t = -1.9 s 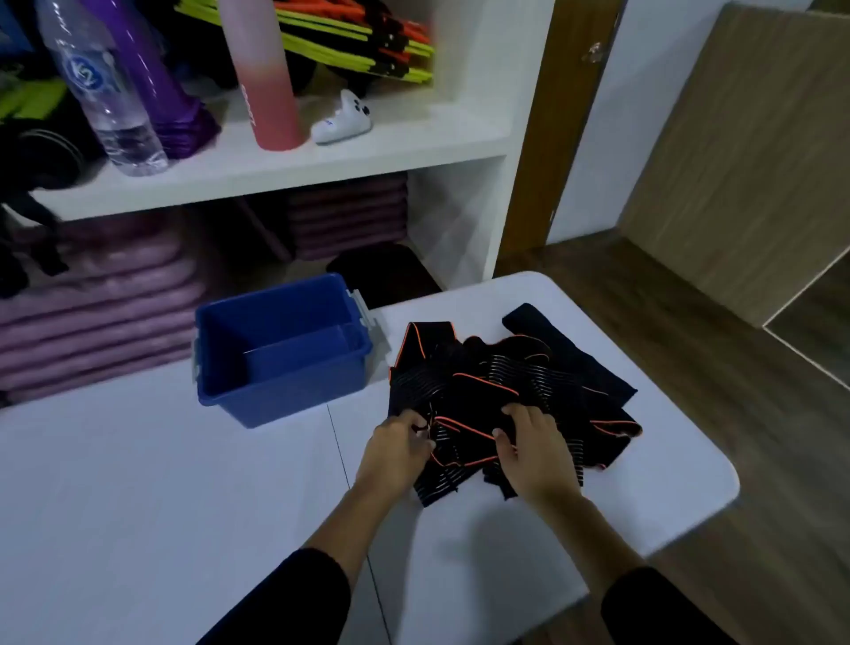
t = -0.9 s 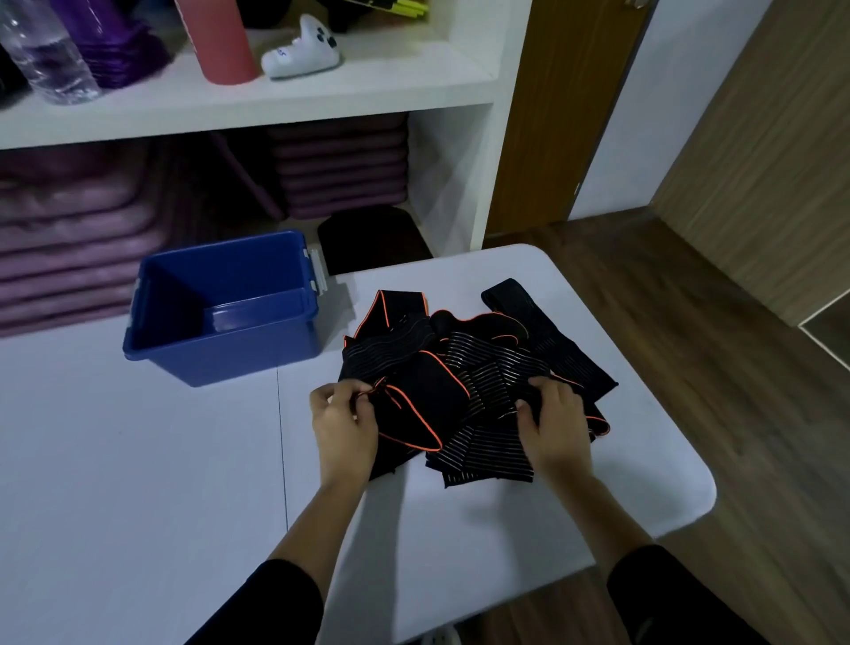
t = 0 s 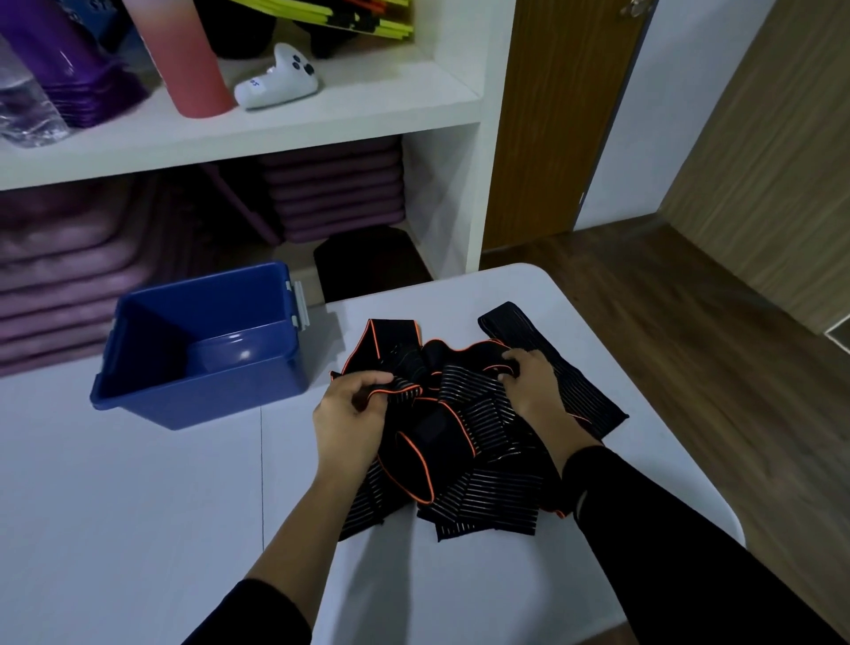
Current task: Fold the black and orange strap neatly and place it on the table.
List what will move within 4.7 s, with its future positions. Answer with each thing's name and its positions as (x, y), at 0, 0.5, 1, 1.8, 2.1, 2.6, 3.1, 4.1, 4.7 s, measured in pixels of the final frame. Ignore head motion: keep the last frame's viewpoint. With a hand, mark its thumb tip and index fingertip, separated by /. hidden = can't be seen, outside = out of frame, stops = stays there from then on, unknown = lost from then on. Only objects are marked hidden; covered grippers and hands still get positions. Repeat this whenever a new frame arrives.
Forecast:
black strap with orange edges: (428, 439) (423, 428) (424, 431) (411, 412) (399, 413) (387, 414) (381, 413) (337, 315) (246, 313)
left hand: (377, 392)/(393, 373) (370, 377)/(386, 365) (400, 325)/(401, 286) (385, 320)/(396, 292) (364, 316)/(384, 296) (383, 283)/(379, 228) (357, 298)/(391, 278) (289, 180)/(300, 120) (184, 142)/(157, 119)
right hand: (504, 373)/(505, 355) (534, 308)/(522, 304) (491, 299)/(470, 297) (446, 279)/(445, 253) (433, 287)/(411, 287) (400, 258)/(417, 243) (425, 296)/(406, 274) (301, 140)/(288, 83) (236, 121)/(214, 96)

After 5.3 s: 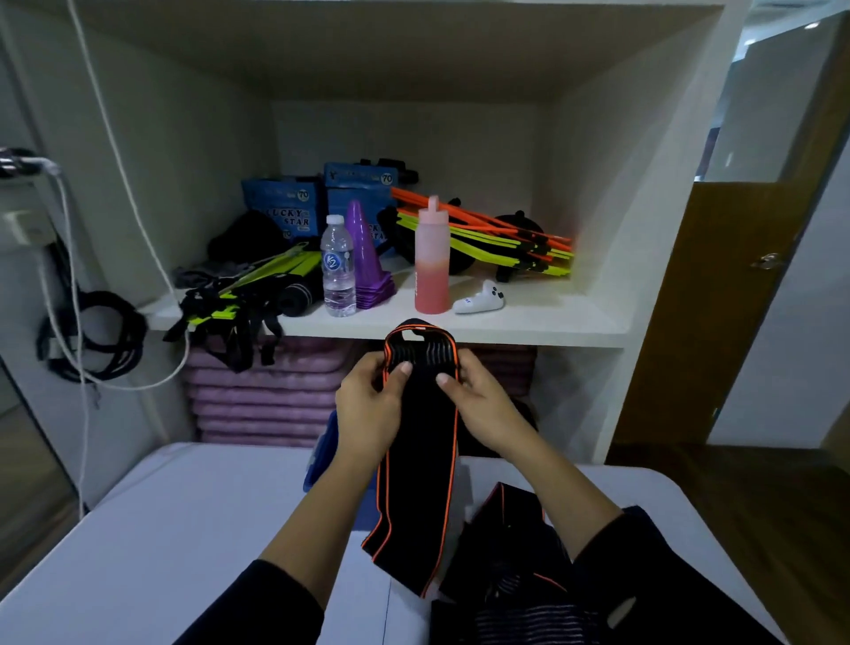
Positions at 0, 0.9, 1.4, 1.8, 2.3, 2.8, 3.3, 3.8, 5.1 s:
black strap with orange edges: (418, 452) (170, 477) (194, 530) (220, 522) (233, 536) (227, 524) (215, 531) (210, 541) (214, 552)
left hand: (404, 363)/(405, 362) (154, 397)/(163, 387) (188, 467)/(192, 467) (216, 463)/(217, 462) (212, 508)/(216, 489) (202, 551)/(213, 538) (182, 596)/(190, 586) (177, 637)/(194, 614) (184, 617)/(191, 603)
right hand: (433, 376)/(427, 355) (187, 390)/(190, 374) (225, 467)/(223, 450) (254, 464)/(253, 451) (262, 507)/(284, 479) (234, 543)/(235, 527) (208, 591)/(207, 581) (202, 625)/(199, 607) (215, 609)/(225, 596)

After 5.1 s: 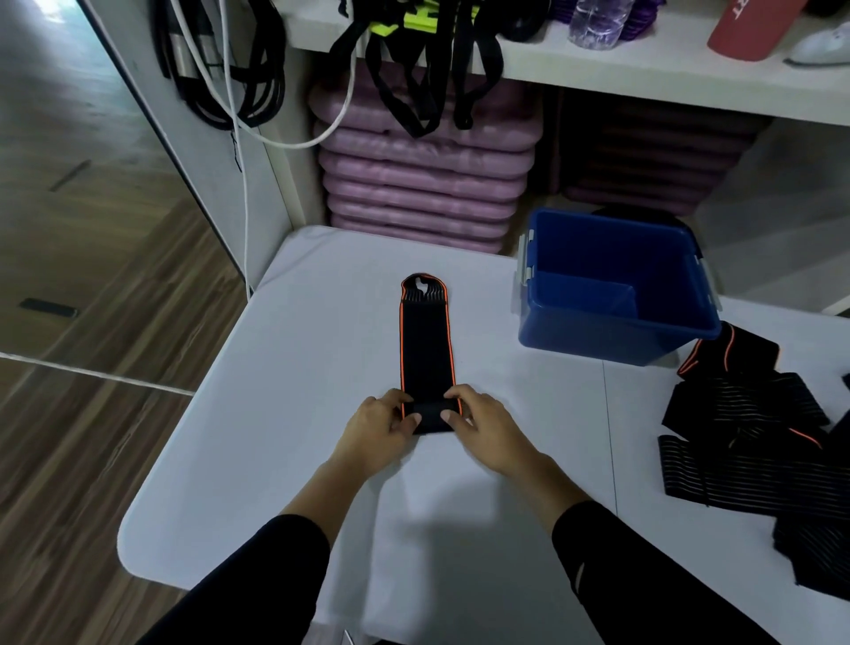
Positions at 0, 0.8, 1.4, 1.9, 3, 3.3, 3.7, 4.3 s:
black strap with orange edges: (428, 356) (434, 364) (427, 368) (428, 369) (389, 346) (336, 303) (327, 301) (329, 306)
left hand: (413, 414)/(410, 399) (417, 436)/(417, 406) (413, 395)/(409, 381) (416, 412)/(414, 381) (378, 361)/(369, 332) (326, 316)/(316, 289) (323, 308)/(308, 293) (388, 378)/(394, 358)
right hand: (445, 411)/(446, 399) (446, 441)/(450, 408) (449, 393)/(445, 388) (449, 413)/(441, 379) (397, 352)/(399, 325) (342, 308)/(343, 283) (341, 315)/(340, 282) (439, 387)/(446, 367)

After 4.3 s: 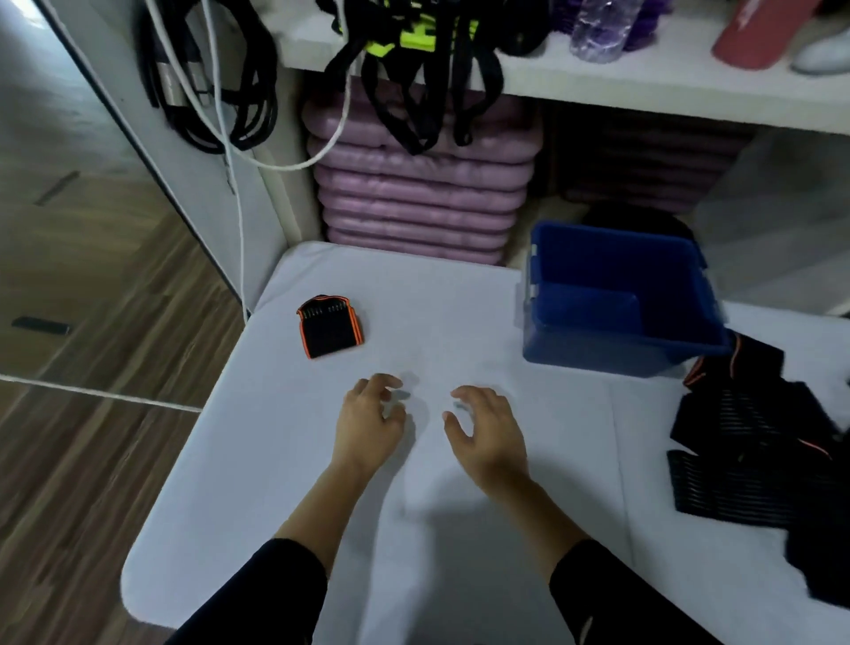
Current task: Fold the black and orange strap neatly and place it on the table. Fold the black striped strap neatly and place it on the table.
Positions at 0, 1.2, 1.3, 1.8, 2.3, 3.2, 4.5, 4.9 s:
black strap with white stripes: (744, 489) (813, 509) (816, 509) (796, 502) (777, 497) outside (770, 493) outside
left hand: (395, 406)/(399, 384) (694, 500)/(682, 486) (694, 493)/(686, 481) (714, 515)/(677, 471) (682, 456)/(688, 448) outside (742, 439)/(756, 434) (807, 405)/(823, 402)
right hand: (448, 414)/(453, 392) (802, 506)/(797, 484) (802, 496)/(798, 475) (768, 453)/(767, 426) (760, 408)/(738, 392) outside (780, 462)/(780, 423) outside

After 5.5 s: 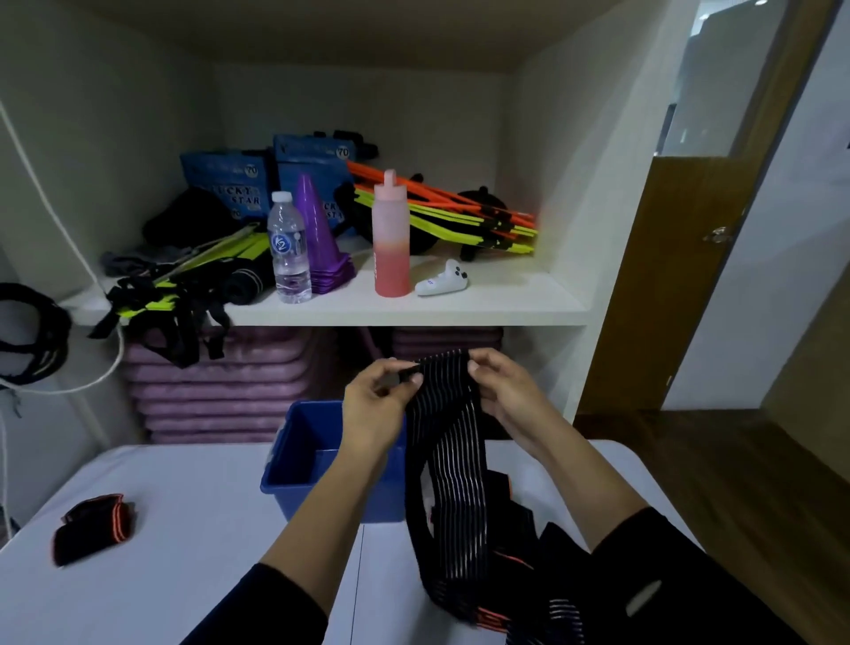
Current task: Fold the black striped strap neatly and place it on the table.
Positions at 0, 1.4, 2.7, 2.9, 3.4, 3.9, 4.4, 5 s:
black strap with white stripes: (452, 479) (150, 467) (143, 596) (145, 615) (167, 605) (189, 581) (180, 605) (151, 609)
left hand: (418, 380)/(421, 369) (97, 334)/(124, 335) outside outside (153, 541)/(153, 521) (181, 499)/(179, 472) (158, 554)/(155, 525) outside
right hand: (465, 365)/(455, 361) (161, 336)/(153, 314) outside outside (196, 541)/(222, 517) (209, 496)/(224, 469) (210, 551)/(223, 523) outside

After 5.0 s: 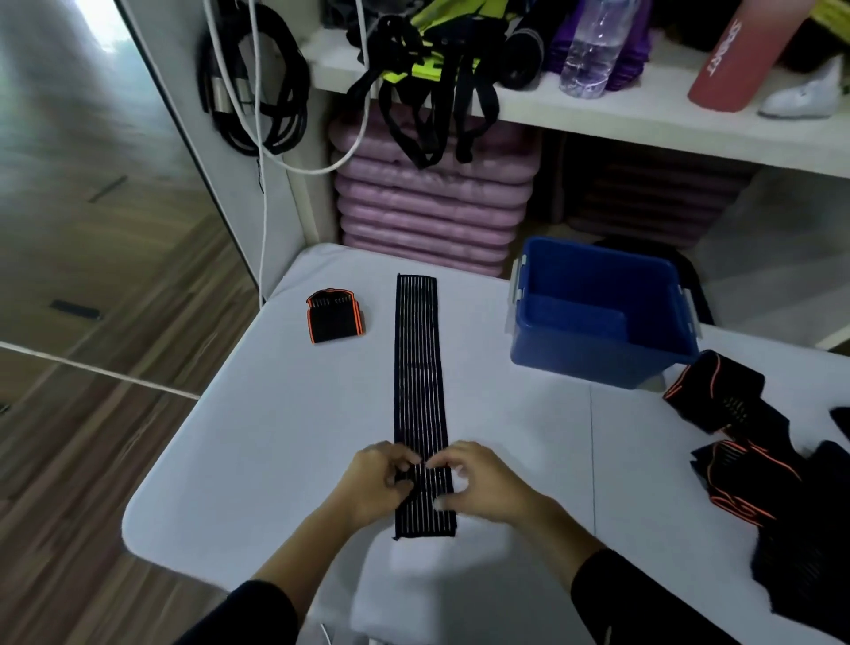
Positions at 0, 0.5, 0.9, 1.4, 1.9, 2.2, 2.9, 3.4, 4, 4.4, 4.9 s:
black strap with white stripes: (421, 406) (422, 411) (421, 398) (422, 407) (423, 404) (420, 417) (420, 418) (424, 436) stops
left hand: (406, 484)/(420, 460) (410, 538)/(422, 502) (408, 494)/(413, 485) (407, 489)/(404, 465) (418, 509)/(415, 486) (413, 471)/(406, 470) (421, 517)/(419, 472) (418, 486)/(408, 467) (415, 464)/(407, 447) (426, 513)/(424, 449) (417, 447)/(403, 433)
right hand: (431, 504)/(424, 463) (446, 525)/(427, 489) (441, 488)/(440, 480) (446, 486)/(439, 472) (447, 501)/(441, 484) (446, 477)/(458, 491) (447, 509)/(433, 466) (446, 488)/(436, 463) (443, 463)/(447, 447) (446, 513)/(437, 455) (444, 448)/(448, 419)

